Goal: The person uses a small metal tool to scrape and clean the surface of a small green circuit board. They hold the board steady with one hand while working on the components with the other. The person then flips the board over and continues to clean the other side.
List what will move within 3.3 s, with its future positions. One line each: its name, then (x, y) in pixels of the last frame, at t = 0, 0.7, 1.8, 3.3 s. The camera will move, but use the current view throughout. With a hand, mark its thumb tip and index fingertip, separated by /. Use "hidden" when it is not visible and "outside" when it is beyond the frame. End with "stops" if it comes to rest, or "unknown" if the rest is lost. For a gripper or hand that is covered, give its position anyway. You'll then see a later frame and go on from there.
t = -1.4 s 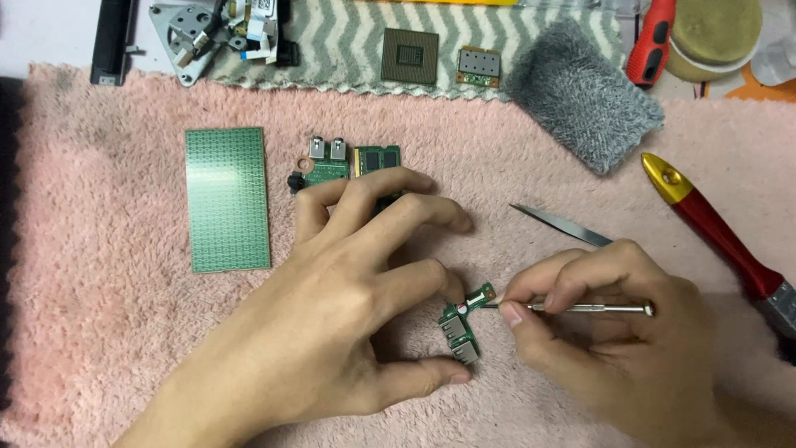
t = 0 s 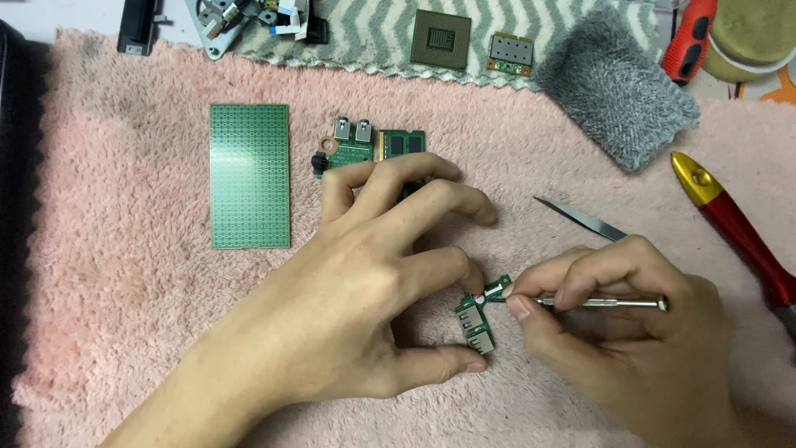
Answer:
small silver precision screwdriver: (582, 302) (580, 302) (601, 311) (597, 308)
left hand: (485, 368)/(471, 290) (490, 365)/(471, 292) (471, 349)/(461, 294) (483, 345)/(460, 296)

